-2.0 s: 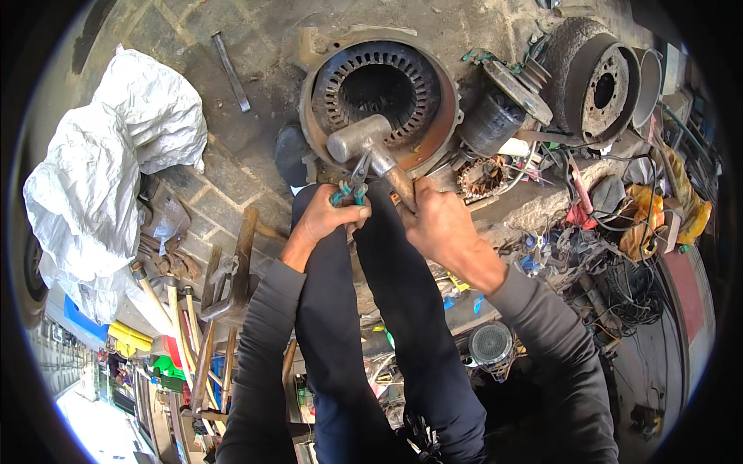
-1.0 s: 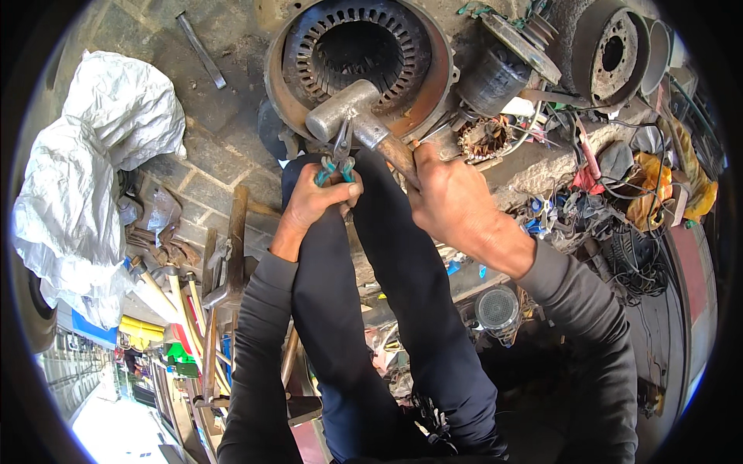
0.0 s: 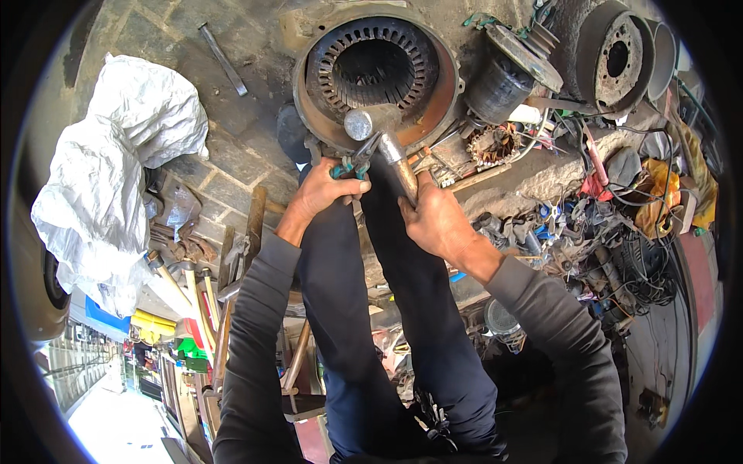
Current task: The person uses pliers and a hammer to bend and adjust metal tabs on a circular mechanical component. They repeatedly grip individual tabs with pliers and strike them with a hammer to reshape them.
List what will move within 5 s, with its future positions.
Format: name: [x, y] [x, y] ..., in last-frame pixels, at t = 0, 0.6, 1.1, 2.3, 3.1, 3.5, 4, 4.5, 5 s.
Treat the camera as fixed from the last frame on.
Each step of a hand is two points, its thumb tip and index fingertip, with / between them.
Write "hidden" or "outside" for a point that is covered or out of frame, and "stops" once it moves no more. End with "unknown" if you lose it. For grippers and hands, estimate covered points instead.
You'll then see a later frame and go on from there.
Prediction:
short sledge hammer with wooden handle: [380, 139] [374, 127] [377, 130] [380, 123] [382, 134] [380, 135] [378, 133] [373, 124] [369, 137]
teal-handled needle-nose pliers: [355, 162] [357, 163] [358, 171] [359, 177] [353, 167] [345, 174] [346, 184] [342, 171] [347, 176]
left hand: [368, 186]/[364, 184] [371, 193]/[370, 196] [369, 206]/[368, 211] [371, 208]/[374, 215] [364, 191]/[357, 188] [348, 204]/[340, 206] [350, 218]/[345, 224] [344, 202]/[339, 203] [355, 188]/[360, 185]
right hand: [404, 200]/[421, 188] [401, 187]/[414, 174] [400, 189]/[413, 178] [402, 180]/[419, 170] [373, 199]/[384, 188] [359, 197]/[369, 192] [351, 195]/[360, 191] [352, 190]/[360, 186] [366, 210]/[380, 199]

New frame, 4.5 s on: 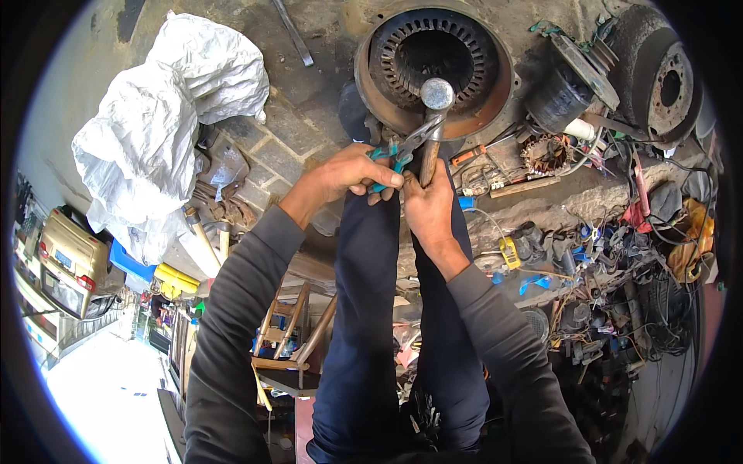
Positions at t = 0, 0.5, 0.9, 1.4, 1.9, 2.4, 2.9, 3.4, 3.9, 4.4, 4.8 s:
short sledge hammer with wooden handle: [437, 111] [432, 124] [426, 126] [420, 128] [450, 134] [476, 146] [473, 119] [476, 140] stops
teal-handled needle-nose pliers: [402, 151] [406, 157] [406, 155] [418, 174] [388, 237] [408, 228] [396, 178] [420, 179] [447, 220] [436, 207] [445, 199]
thin steel punch rod: hidden hidden hidden hidden [393, 167] [403, 136] [389, 103] [453, 112] [482, 196] [499, 193] [511, 191]
left hand: [401, 181]/[394, 182] [412, 169]/[416, 169] [409, 183]/[400, 184] [412, 202]/[401, 205] [385, 268]/[378, 266] [395, 269]/[384, 266] [384, 226]/[374, 223] [405, 218]/[395, 214] [436, 242]/[416, 241] [431, 233]/[426, 228] [442, 219]/[436, 208]
right hand: [407, 172]/[416, 170] [418, 195]/[434, 186] [411, 197]/[418, 186] [401, 185]/[402, 179] [437, 201]/[438, 195] [472, 193]/[480, 183] [467, 157]/[478, 153] [507, 166]/[528, 157] [475, 167]/[488, 158] [474, 160]/[480, 150] [466, 160]/[470, 151]

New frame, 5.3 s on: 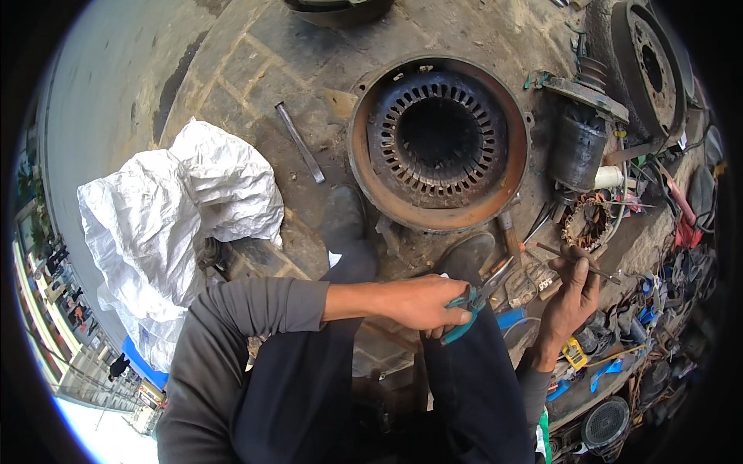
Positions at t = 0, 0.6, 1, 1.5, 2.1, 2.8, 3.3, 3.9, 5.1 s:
teal-handled needle-nose pliers: [474, 300] [418, 254] stops
thin steel punch rod: [577, 262] [518, 281] [458, 321] [273, 138] [300, 132] [316, 135] [279, 158] [367, 198] [390, 210]
left hand: [467, 315]/[455, 311] [414, 336]/[413, 319] [430, 312]/[464, 254] [289, 141]/[308, 162] [306, 131]/[323, 149] [324, 133]/[347, 153] [326, 168]/[350, 160] [402, 198]/[405, 185] [430, 207]/[424, 192]
right hand: [582, 261]/[573, 247] [521, 285]/[518, 271] [429, 312]/[436, 287] [522, 186]/[549, 156] [499, 159]/[531, 139] [511, 158]/[534, 136] [505, 158]/[531, 137] [525, 175]/[532, 141] [511, 167]/[523, 141]

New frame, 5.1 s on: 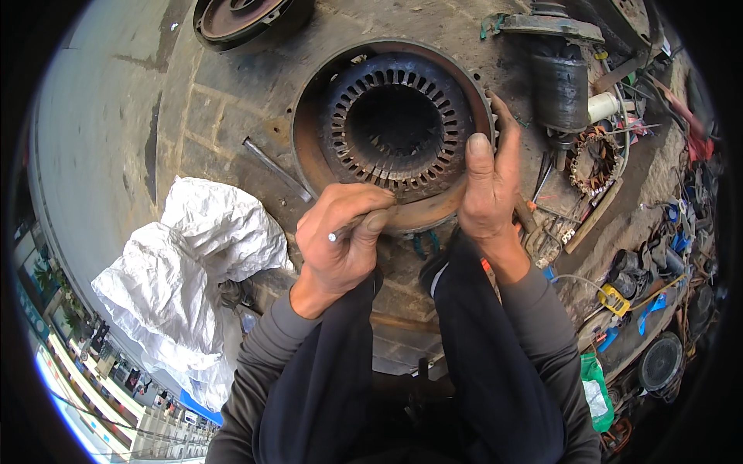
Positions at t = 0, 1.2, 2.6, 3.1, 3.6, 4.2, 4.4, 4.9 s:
short sledge hammer with wooden handle: [522, 213] hidden [650, 239] [497, 238] [541, 239] [540, 256] [589, 194] hidden
thin steel punch rod: [354, 226] [436, 103] [446, 160] [458, 168] [470, 176] [468, 175] [460, 183] [451, 190]
round motor housing with slotted stator: [394, 135] [416, 82] [417, 110] stops
left hand: [396, 210]/[385, 196] [463, 111]/[449, 111] [447, 162]/[441, 162] [437, 185]/[443, 178] [437, 185]/[443, 176] [436, 187]/[445, 175] [439, 189]/[437, 186] [446, 185]/[442, 181]
right hand: [477, 137]/[488, 99] [516, 68]/[500, 58] [572, 302]/[603, 268] [546, 307]/[567, 275] [556, 308]/[577, 273] [541, 289]/[553, 273] [572, 288]/[591, 280] [601, 352]/[615, 316]

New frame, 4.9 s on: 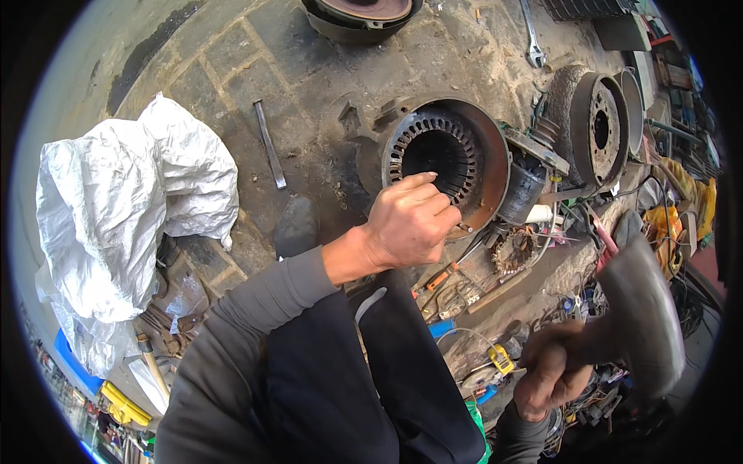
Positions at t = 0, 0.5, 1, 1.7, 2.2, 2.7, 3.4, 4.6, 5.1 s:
short sledge hammer with wooden handle: [627, 327] [593, 350] [507, 277] [624, 328] [649, 343] [641, 360] [509, 259] [506, 249] [504, 257]
thin steel punch rod: [442, 230] [437, 233] [432, 235] [456, 224] stops
left hand: [438, 226]/[438, 222] [435, 223]/[442, 221] [415, 240]/[439, 214] [380, 96]/[376, 101] [385, 94]/[380, 100] [383, 92]/[379, 96] [381, 93]/[378, 96] [387, 95]/[383, 100] [388, 94]/[382, 96]
right hand: [540, 340]/[545, 324] [508, 327]/[512, 317] [477, 317]/[488, 305] [547, 367]/[539, 347] [584, 369]/[557, 354] [580, 376]/[551, 350] [501, 305]/[494, 308] [493, 299]/[498, 299] [493, 302]/[493, 296]

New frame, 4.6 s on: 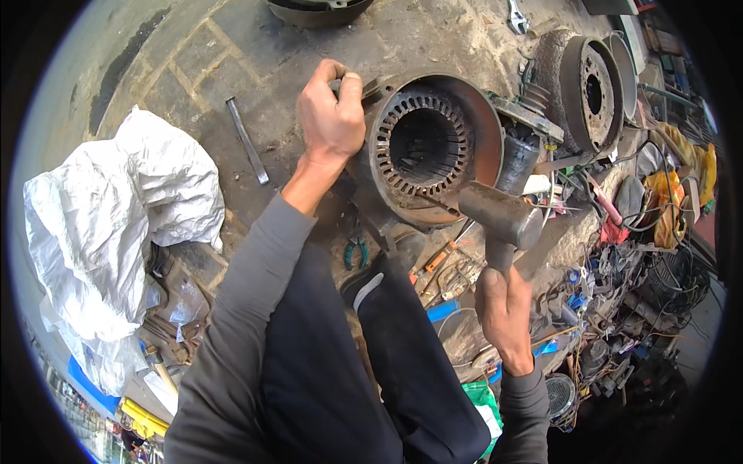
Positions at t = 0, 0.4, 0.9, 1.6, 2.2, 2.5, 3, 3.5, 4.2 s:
short sledge hammer with wooden handle: [500, 226] [499, 234] [495, 238] [645, 365] [500, 251] [644, 364] [621, 333] [503, 241] [633, 320]
round motor housing with slotted stator: [431, 151] [434, 151] [437, 149] [442, 151] [442, 153] [447, 154] [449, 157] [452, 160] [450, 163]
left hand: [355, 74]/[352, 79] [355, 72]/[352, 76] [361, 72]/[357, 76] [367, 73]/[362, 76] [372, 74]/[366, 77] [376, 74]/[369, 77] [382, 73]/[374, 77] [389, 80]/[380, 81] [387, 79]/[378, 80]
right hand: [490, 281]/[496, 280] [491, 284]/[491, 277] [486, 281]/[486, 274] [569, 352]/[552, 318] [484, 282]/[483, 292] [600, 368]/[577, 339] [552, 331]/[540, 318] [519, 297]/[508, 297] [581, 346]/[546, 331]

